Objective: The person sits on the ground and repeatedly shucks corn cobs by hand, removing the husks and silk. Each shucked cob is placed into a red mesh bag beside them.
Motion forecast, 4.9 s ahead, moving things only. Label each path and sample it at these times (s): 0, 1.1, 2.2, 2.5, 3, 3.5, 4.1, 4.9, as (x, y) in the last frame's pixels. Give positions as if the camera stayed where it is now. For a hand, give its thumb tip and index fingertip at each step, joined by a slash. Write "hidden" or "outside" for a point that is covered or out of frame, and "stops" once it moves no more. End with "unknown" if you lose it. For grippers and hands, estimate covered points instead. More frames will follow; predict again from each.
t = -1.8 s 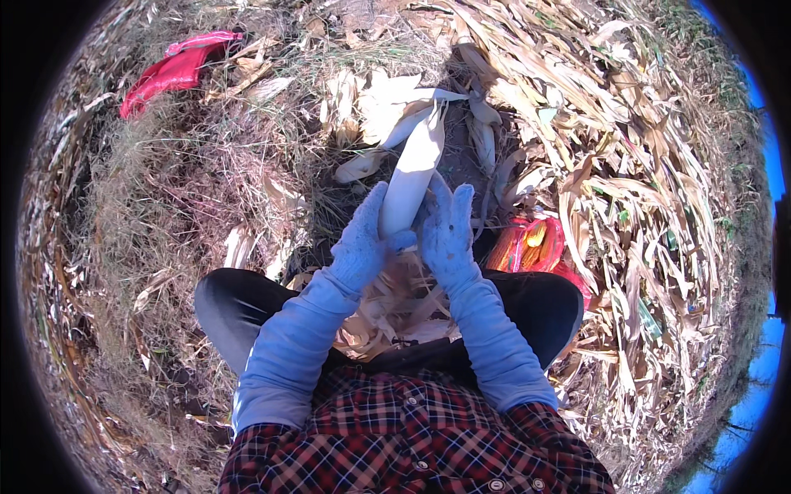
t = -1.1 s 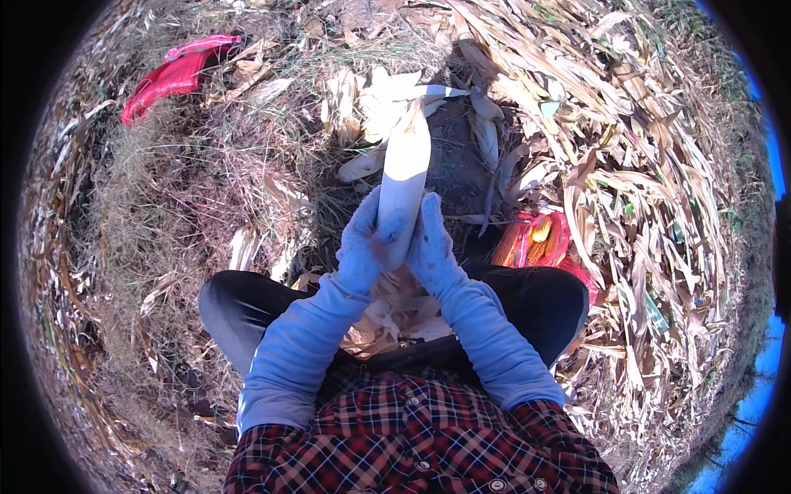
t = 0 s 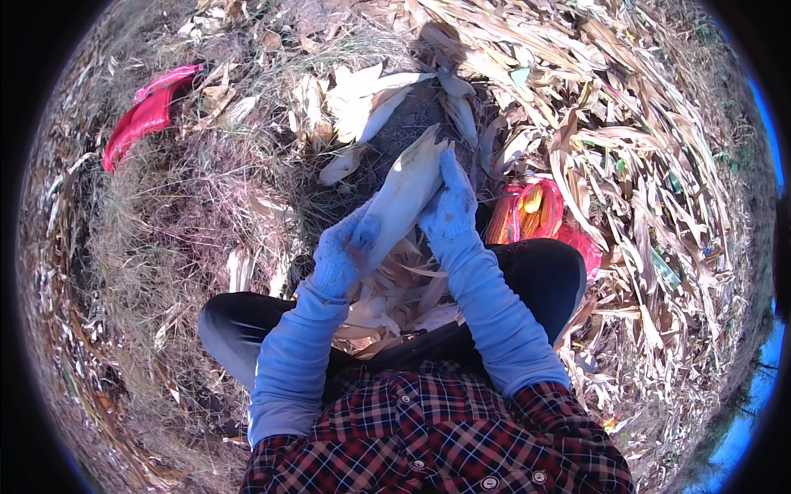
large yellow corn cob: (405, 195) (411, 176) (420, 189) (419, 195) (411, 200) (415, 192) (391, 177) (377, 185)
bunch of pale husk leaves: hidden (349, 174) (287, 180) (270, 192) (275, 182) (340, 158) (340, 164) (334, 160)
left hand: (361, 217)/(377, 197) (314, 225)/(329, 207) (319, 202)/(340, 183) (333, 213)/(356, 195) (319, 202)/(324, 203) (356, 212)/(354, 190) (370, 220)/(365, 194) (354, 213)/(348, 190)
right hand: (449, 154)/(433, 146) (467, 153)/(430, 138) (451, 160)/(428, 164) (455, 161)/(426, 166) (446, 163)/(414, 172) (442, 160)/(420, 164) (412, 166)/(387, 166) (405, 174)/(382, 166)

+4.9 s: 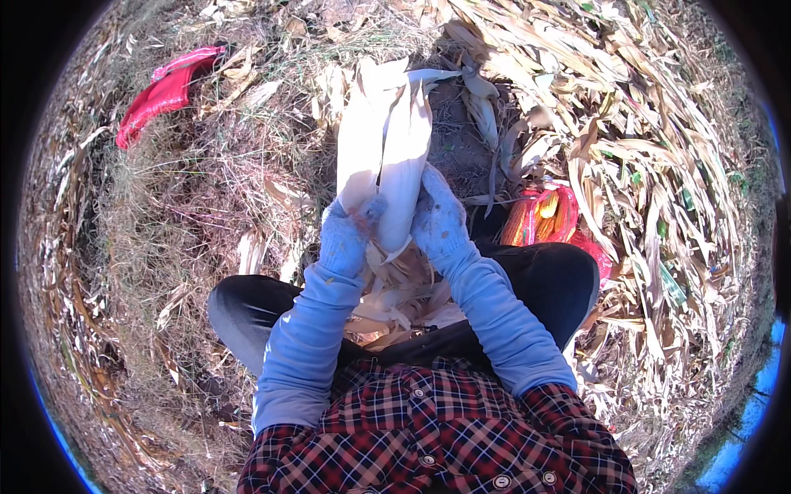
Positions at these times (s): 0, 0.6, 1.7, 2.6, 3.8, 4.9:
large yellow corn cob: (403, 177) (396, 185) (425, 195) (452, 174) (445, 189) (452, 183)
bunch of pale husk leaves: (362, 148) (370, 148) (378, 168) (355, 153) (321, 164) (359, 147)
tuft of reddish-brown corn silk: hidden hidden (452, 139) (498, 137) (480, 141) (465, 122)
left hand: (378, 203)/(373, 180) (388, 208)/(380, 175) (380, 211)/(378, 189) (376, 207)/(376, 182) (372, 216)/(383, 190) (374, 202)/(388, 203)
right hand: (432, 169)/(409, 158) (420, 177)/(406, 161) (445, 164)/(433, 156) (457, 156)/(478, 141) (456, 161)/(452, 157) (463, 154)/(444, 139)

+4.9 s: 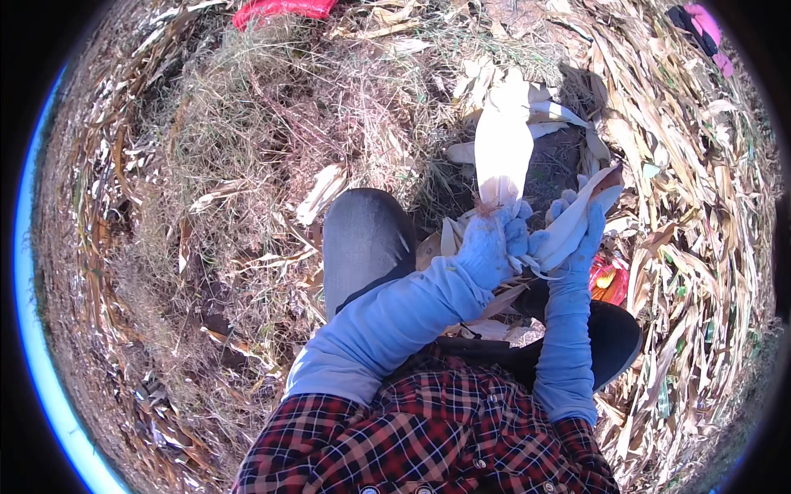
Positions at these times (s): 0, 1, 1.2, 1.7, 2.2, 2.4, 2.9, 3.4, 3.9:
large yellow corn cob: (573, 222) (538, 219) (539, 217) (544, 220) (566, 216) (564, 205) (561, 206) (550, 204) (552, 214)
bunch of pale husk leaves: (503, 146) (339, 198) (350, 188) (366, 193) stops
bunch of pale husk leaves: hidden hidden hidden hidden hidden hidden hidden (551, 182) (487, 130)
tuft of reddish-brown corn silk: (608, 180) (556, 177) (559, 176) (573, 176) (608, 183) (606, 185) (600, 190) (595, 195) (599, 214)
left hand: (515, 204)/(526, 211) (321, 228)/(314, 216) (337, 224)/(325, 208) (289, 182)/(281, 166) (539, 259)/(538, 231) (525, 242)/(524, 190) (525, 234)/(529, 188) (506, 208)/(511, 186) (471, 190)/(473, 171)
right hand: (597, 205)/(581, 183) (551, 199)/(542, 194) (550, 200)/(539, 196) (568, 205)/(546, 191) (588, 215)/(566, 191) (587, 212)/(562, 186) (583, 208)/(549, 181) (572, 206)/(553, 183) (573, 208)/(562, 196)

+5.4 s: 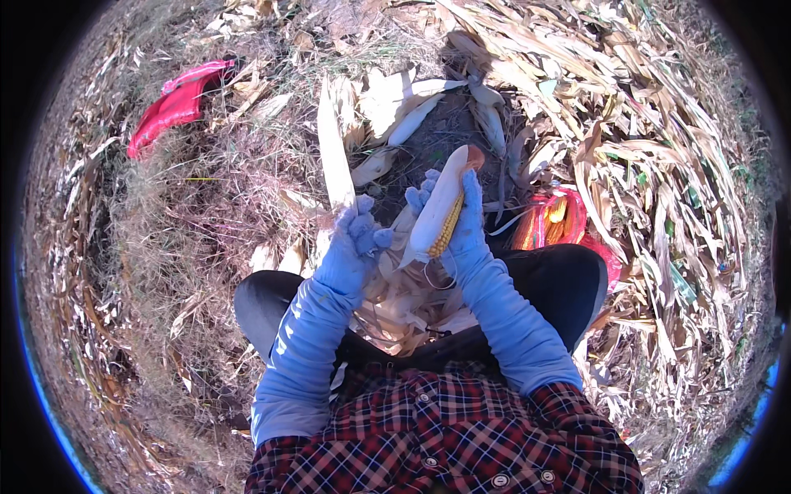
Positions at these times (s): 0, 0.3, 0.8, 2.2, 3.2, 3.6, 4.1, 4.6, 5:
large yellow corn cob: (445, 206) (453, 195) (450, 190) (439, 196) (431, 212) (416, 221) (400, 217) (427, 235) (472, 206)
bunch of pale husk leaves: (335, 148) (399, 169) (414, 180) (382, 155) (269, 262) (266, 256) stops
tuft of reddish-brown corn silk: (473, 157) (495, 152) (478, 150) (481, 155) (458, 159) (408, 174) (365, 180) (398, 202) (402, 248)
left hand: (355, 206)/(365, 206) (408, 229)/(409, 216) (411, 236)/(407, 214) (384, 219)/(377, 195) (277, 286)/(269, 279) (358, 238)/(320, 170) (380, 185)/(394, 172) (409, 208)/(415, 191) (400, 247)/(399, 218)
right hand: (467, 171)/(432, 175) (494, 167)/(434, 163) (481, 175)/(437, 167) (466, 166)/(439, 161) (445, 180)/(428, 182) (398, 216)/(402, 194) (389, 245)/(403, 207) (422, 208)/(426, 193) (493, 166)/(492, 165)

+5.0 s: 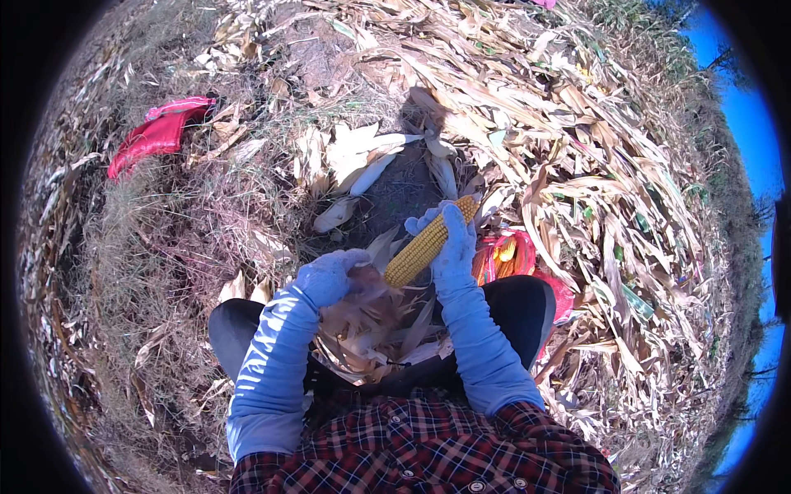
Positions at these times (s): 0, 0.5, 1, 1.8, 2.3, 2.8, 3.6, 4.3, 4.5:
large yellow corn cob: (429, 242) (436, 243) (421, 233) (428, 241) (420, 227) (536, 209) (514, 265) (507, 266) (507, 266)
tuft of reddish-brown corn silk: (367, 283) (390, 284) (390, 284) (385, 272) (389, 293) (382, 313) (389, 309) (357, 245) (357, 234)
left hand: (365, 281)/(364, 256) (418, 297)/(416, 266) (414, 293)/(401, 275) (405, 282)/(406, 260) (395, 298)/(387, 286) (374, 328)/(379, 282) (381, 322)/(385, 290) (350, 250)/(346, 234) (352, 237)/(350, 229)
right hand: (447, 207)/(446, 207) (457, 205)/(451, 204) (431, 206)/(416, 216) (446, 211)/(431, 224) (411, 212)/(417, 207) (566, 185)/(542, 176) (499, 270)/(515, 272) (492, 277)/(504, 276) (487, 275)/(499, 267)

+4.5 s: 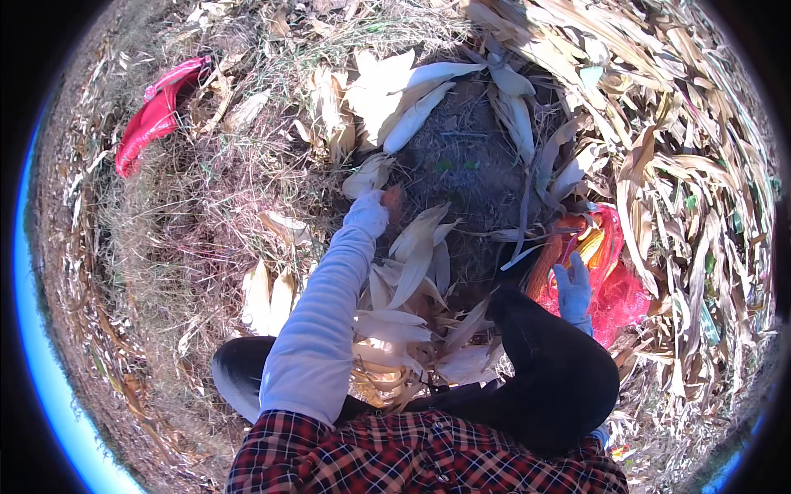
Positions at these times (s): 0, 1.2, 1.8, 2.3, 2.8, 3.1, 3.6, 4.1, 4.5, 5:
small corn ear in pale husk: (368, 177) (344, 255) (421, 290) (397, 275) (408, 273) (399, 281) (406, 275) (432, 265) (419, 269) (416, 279)
tuft of reddish-brown corn silk: (392, 201) (326, 213) (411, 406) (370, 289) (372, 283) (357, 275) (330, 263) (388, 292) (384, 288) (332, 262)
left hand: (384, 208)/(383, 194) (335, 211)/(340, 204) (398, 410)/(414, 393) (386, 299)/(377, 252) (376, 292)/(374, 252) (361, 280)/(363, 254) (340, 262)/(354, 240) (375, 295)/(376, 271) (385, 288)/(375, 263) (335, 259)/(350, 251)
right hand: (558, 268)/(574, 256) (542, 367)/(520, 301) (408, 281)/(409, 265) (380, 314)/(383, 262) (380, 303)/(373, 276) (374, 308)/(365, 284) (402, 275)/(392, 256) (412, 275)/(411, 250) (394, 284)/(399, 256) (397, 282)/(402, 257)

